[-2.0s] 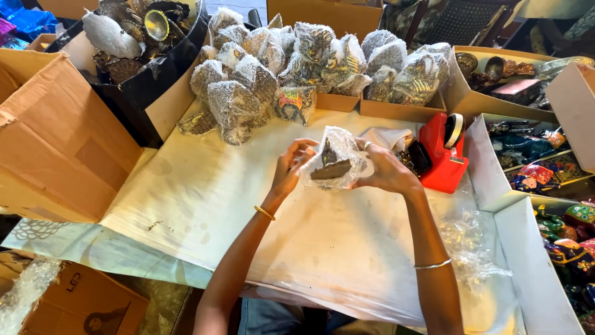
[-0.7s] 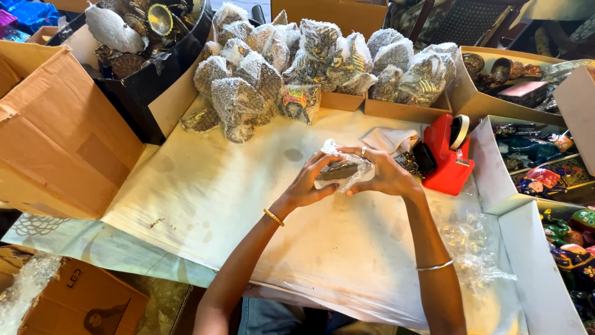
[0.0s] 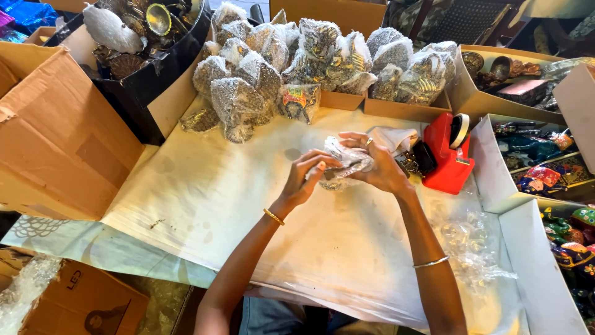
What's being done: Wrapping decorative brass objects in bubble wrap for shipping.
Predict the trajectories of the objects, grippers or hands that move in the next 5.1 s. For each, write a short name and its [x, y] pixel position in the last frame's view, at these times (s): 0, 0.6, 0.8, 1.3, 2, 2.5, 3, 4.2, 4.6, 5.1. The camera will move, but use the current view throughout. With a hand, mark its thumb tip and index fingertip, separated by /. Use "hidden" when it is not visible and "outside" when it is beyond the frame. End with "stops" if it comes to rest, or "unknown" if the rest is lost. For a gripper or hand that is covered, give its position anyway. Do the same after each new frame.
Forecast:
left hand: [321, 160]/[332, 162] [336, 165]/[325, 151] [332, 163]/[321, 136] [330, 160]/[329, 155] [331, 181]/[325, 156] [329, 183]/[316, 149] [331, 166]/[324, 161] [329, 168]/[331, 166] [334, 167]/[335, 160] [339, 174]/[338, 166]
right hand: [343, 174]/[343, 139] [345, 169]/[340, 154] [345, 168]/[340, 154] [345, 166]/[345, 148] [349, 164]/[343, 154] [351, 165]/[345, 154] [349, 166]/[344, 153] [347, 170]/[344, 155] [345, 173]/[344, 157] [351, 183]/[350, 150]

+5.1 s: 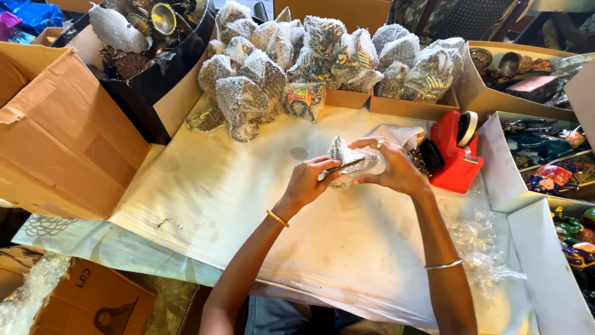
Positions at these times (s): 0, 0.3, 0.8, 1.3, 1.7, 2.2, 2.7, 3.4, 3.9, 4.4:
left hand: [341, 172]/[339, 164] [343, 172]/[340, 164] [345, 173]/[345, 151] [347, 178]/[345, 149] [347, 182]/[345, 160] [343, 181]/[338, 155] [346, 181]/[348, 169] [340, 174]/[337, 167] [340, 178]/[338, 162] [349, 177]/[342, 163]
right hand: [353, 181]/[352, 148] [357, 167]/[356, 151] [355, 161]/[363, 144] [352, 162]/[365, 156] [364, 169]/[361, 163] [352, 167]/[350, 163] [348, 158]/[361, 152] [345, 181]/[345, 162] [343, 173]/[344, 156] [354, 172]/[357, 158]

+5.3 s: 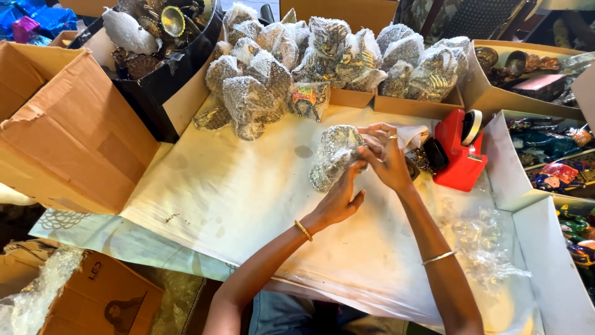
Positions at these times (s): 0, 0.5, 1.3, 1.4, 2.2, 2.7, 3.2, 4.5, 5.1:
bubble-wrapped brass ornament: [336, 156] [344, 159] [346, 167] stops
left hand: [363, 192]/[362, 161] [356, 147]/[355, 141] [362, 149]/[362, 132] [361, 148]/[364, 132] [356, 141]/[347, 132] stops
right hand: [364, 149]/[371, 129] [361, 152]/[375, 120] [363, 152]/[383, 114] [362, 151]/[380, 116] [386, 141]/[400, 116] [491, 142]/[492, 153] [481, 146]/[480, 150] [479, 180]/[481, 182] [367, 145]/[370, 150]

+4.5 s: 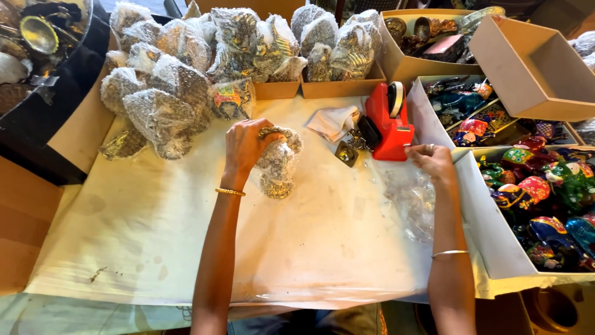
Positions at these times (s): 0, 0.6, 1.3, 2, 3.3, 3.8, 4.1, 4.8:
bubble-wrapped brass ornament: [278, 162] [280, 162] [277, 164] [282, 161] [223, 149] [80, 169] [93, 165] [104, 162]
left hand: [284, 136]/[272, 129] [284, 135]/[274, 128] [284, 136]/[273, 126] [287, 135]/[275, 126] [214, 123]/[213, 116] [71, 136]/[72, 134] [76, 138]/[75, 134] [86, 135]/[95, 130]
right hand: [409, 146]/[411, 148] [298, 138]/[302, 141] [290, 138]/[307, 139] [300, 133]/[307, 125] [309, 136]/[313, 115] [325, 137]/[344, 93] [329, 142]/[347, 101] [329, 147]/[342, 113]

